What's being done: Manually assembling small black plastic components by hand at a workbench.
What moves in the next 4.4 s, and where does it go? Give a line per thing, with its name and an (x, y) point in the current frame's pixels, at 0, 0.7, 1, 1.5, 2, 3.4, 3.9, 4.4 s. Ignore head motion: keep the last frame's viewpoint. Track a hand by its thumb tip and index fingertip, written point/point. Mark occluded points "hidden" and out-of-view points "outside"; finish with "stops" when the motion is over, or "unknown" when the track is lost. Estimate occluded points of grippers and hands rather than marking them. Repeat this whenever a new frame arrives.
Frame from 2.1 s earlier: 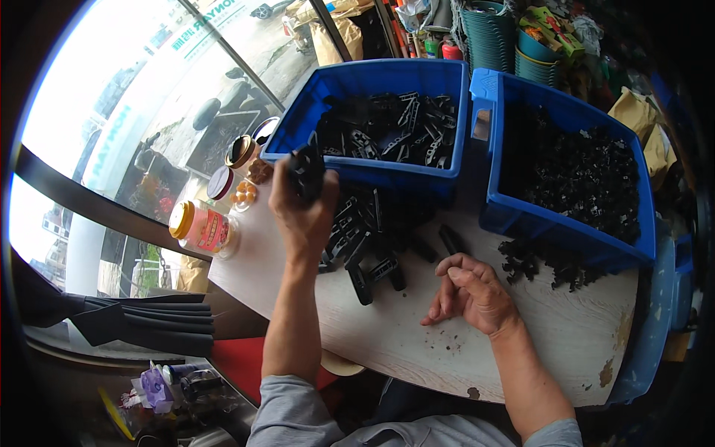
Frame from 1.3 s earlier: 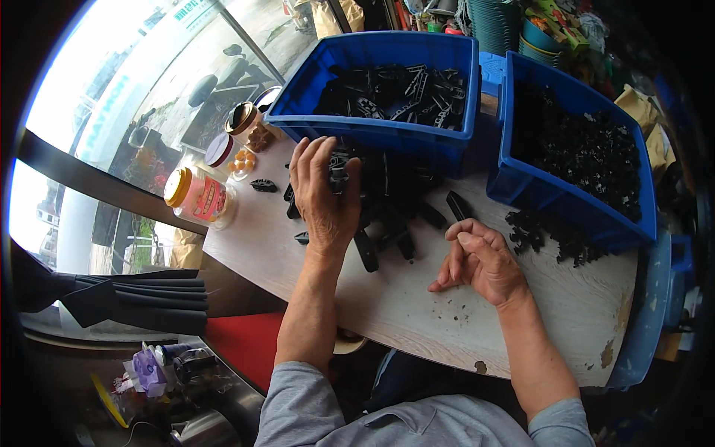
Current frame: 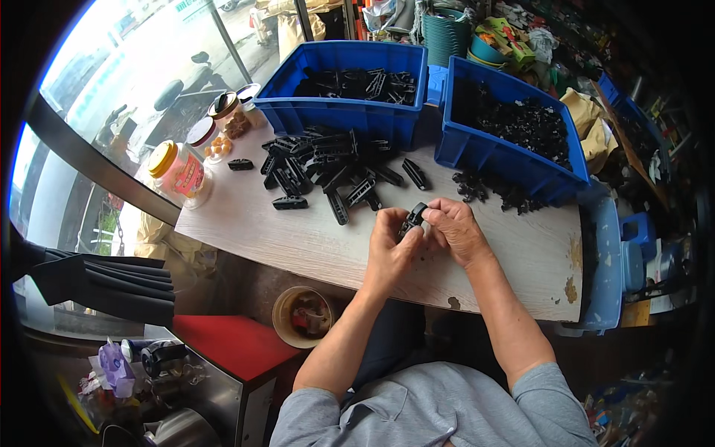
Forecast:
black oblong plastic housing: (412, 219) (430, 234) (428, 233) (429, 234) (426, 235) (468, 251) (477, 255) (472, 258)
small black clip with spring: hidden hidden (523, 209) (526, 213) (512, 245) (485, 247) hidden hidden
left hand: (421, 229)/(413, 219) (427, 244)/(422, 233) (428, 242)/(420, 230) (422, 242)/(419, 235) (506, 251)/(506, 233) (475, 260)/(470, 250) (479, 249)/(477, 248) (468, 249)/(468, 252)
right hand: (425, 211)/(422, 217) (521, 221)/(519, 222) (521, 211)/(523, 216) (528, 214)/(526, 220) (526, 244)/(520, 253) (494, 244)/(492, 242) (488, 245)/(486, 242) (480, 245)/(481, 264)

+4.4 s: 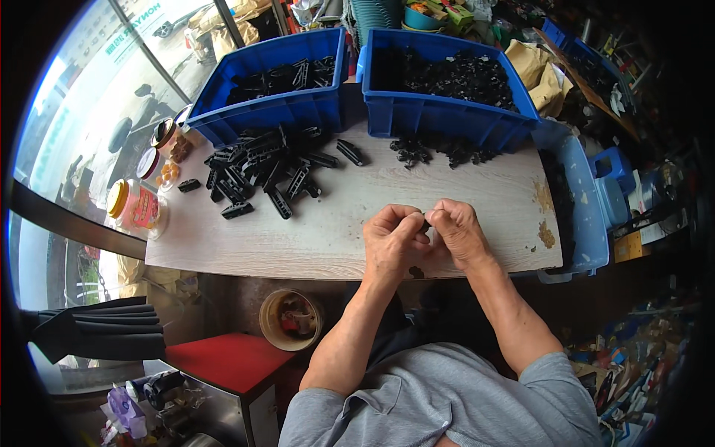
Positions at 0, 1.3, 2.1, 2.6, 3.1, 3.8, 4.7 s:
black oblong plastic housing: (352, 152) (371, 177) (368, 178) (368, 178) (368, 178) (420, 207) (428, 211)
small black clip with spring: hidden (474, 158) (480, 166) (449, 202) (438, 204) (437, 199) hidden
left hand: (417, 215)/(419, 218) (369, 187)/(359, 177) (418, 222)/(412, 213) (439, 199)/(440, 204) (428, 201)/(427, 204) (420, 214)/(415, 201) (422, 203)/(421, 207)
right hand: (427, 208)/(435, 228) (475, 159)/(478, 161) (480, 173)/(485, 174) (451, 210)/(452, 201) (444, 207)/(445, 204) (445, 199)/(443, 197) (432, 200)/(439, 217)

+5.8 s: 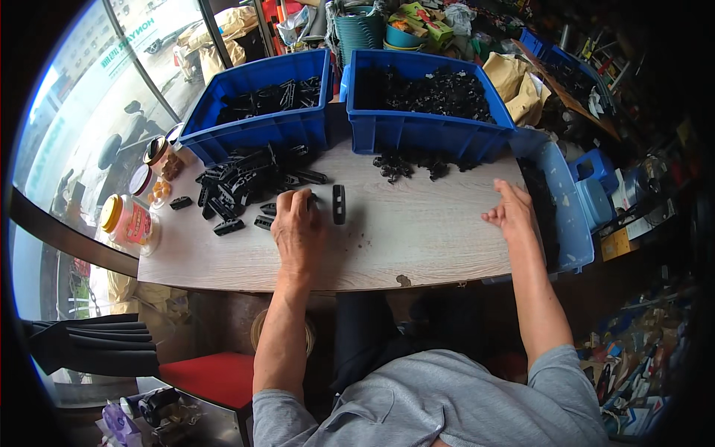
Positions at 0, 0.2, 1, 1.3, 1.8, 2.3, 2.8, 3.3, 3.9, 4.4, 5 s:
black oblong plastic housing: (338, 203) (362, 204) (380, 209) (387, 215) (381, 219) (381, 219) (381, 219) (381, 219) (405, 223) (417, 227) (421, 232)
small black clip with spring: hidden hidden (436, 174) (438, 173) (437, 173) (449, 175) (438, 203) (437, 221) (429, 214) hidden hidden
left hand: (309, 205)/(307, 190) (308, 208)/(307, 193) (385, 224)/(389, 213) (391, 234)/(396, 220) (372, 253)/(367, 243) (415, 248)/(410, 239) (430, 203)/(435, 204) (429, 218)/(428, 218) (404, 231)/(398, 219) (426, 230)/(422, 223) (412, 222)/(414, 226)
right hand: (496, 179)/(494, 188) (468, 176)/(469, 184) (441, 168)/(445, 172) (444, 171)/(447, 174) (441, 172)/(446, 174) (450, 179)/(453, 185) (438, 209)/(439, 215) (439, 217)/(438, 216) (439, 210)/(437, 212) (433, 214)/(430, 214) (423, 219)/(432, 235)

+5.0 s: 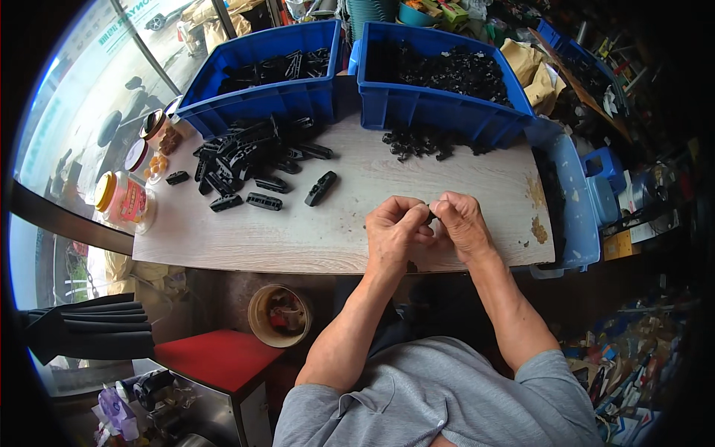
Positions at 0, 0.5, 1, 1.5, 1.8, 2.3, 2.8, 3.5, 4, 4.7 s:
black oblong plastic housing: (431, 216) (433, 214) (526, 171) hidden hidden hidden hidden hidden hidden hidden
small black clip with spring: hidden hidden hidden hidden (444, 154) (444, 156) (440, 154) (436, 155) (441, 161) (422, 193)
left hand: (422, 204)/(423, 208) (427, 208)/(429, 209) (342, 215)/(334, 202) (356, 227)/(351, 220) (357, 227)/(354, 222) (359, 231)/(355, 220) (360, 231)/(355, 221) (360, 229)/(356, 223) (363, 223)/(356, 215) (410, 184)/(411, 191)
right hand: (433, 202)/(442, 220) (438, 201)/(446, 219) (539, 171)/(528, 187) (462, 158)/(463, 154) (447, 159)/(448, 150) (446, 161)/(448, 158) (442, 158)/(445, 154) (439, 159)/(443, 156) (446, 165)/(451, 168) (423, 198)/(424, 197)

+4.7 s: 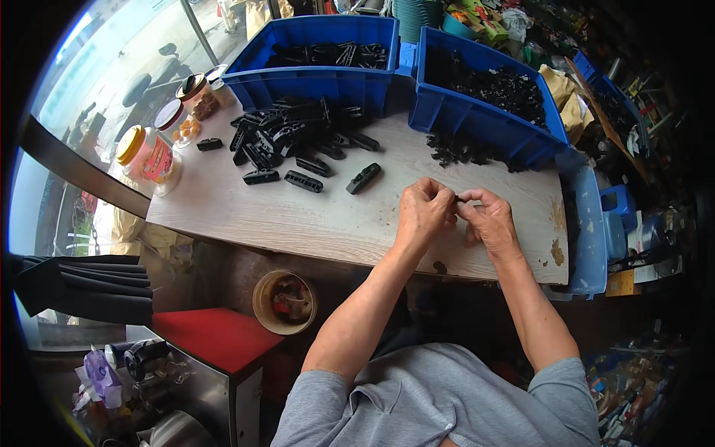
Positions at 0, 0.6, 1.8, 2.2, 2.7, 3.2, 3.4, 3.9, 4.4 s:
black oblong plastic housing: (363, 178) (358, 177) (445, 216) (455, 216) (451, 218) (537, 194) (557, 190) hidden hidden
black oblong plastic housing: (304, 181) (304, 181) (304, 181) (304, 181) (304, 181) (304, 181) (333, 172) (360, 178) (377, 191)
left hand: (448, 188)/(448, 196) (393, 190)/(377, 182) (453, 221)/(450, 214) (449, 205)/(447, 211) (445, 210)/(444, 213) (299, 205)/(306, 183) (326, 200)/(336, 183) (350, 194)/(358, 171) (376, 215)/(382, 204)
right hand: (460, 204)/(459, 203) (464, 202)/(463, 205) (461, 212)/(459, 208) (460, 208)/(459, 208) (459, 206)/(466, 227) (549, 194)/(540, 219) (559, 194)/(551, 205) (522, 173)/(523, 169) (515, 171)/(518, 166)

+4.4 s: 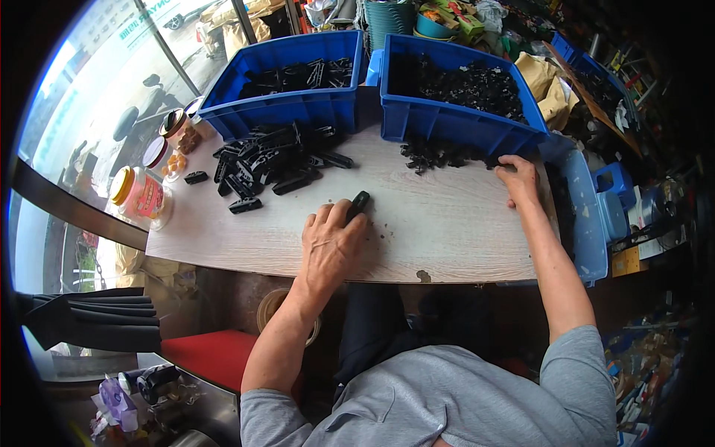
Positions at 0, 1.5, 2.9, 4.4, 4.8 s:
black oblong plastic housing: (356, 207) (354, 206) (395, 228) (430, 225) (539, 179)
small black clip with spring: (494, 164) (449, 202) (433, 212) hidden hidden
left hand: (358, 230)/(362, 219) (442, 205)/(444, 207) (398, 230)/(389, 218) (396, 218)/(385, 205) (307, 197)/(305, 179)
right hand: (498, 168)/(501, 162) (453, 209)/(450, 207) (444, 212)/(443, 211) (446, 212)/(447, 230) (545, 182)/(535, 193)

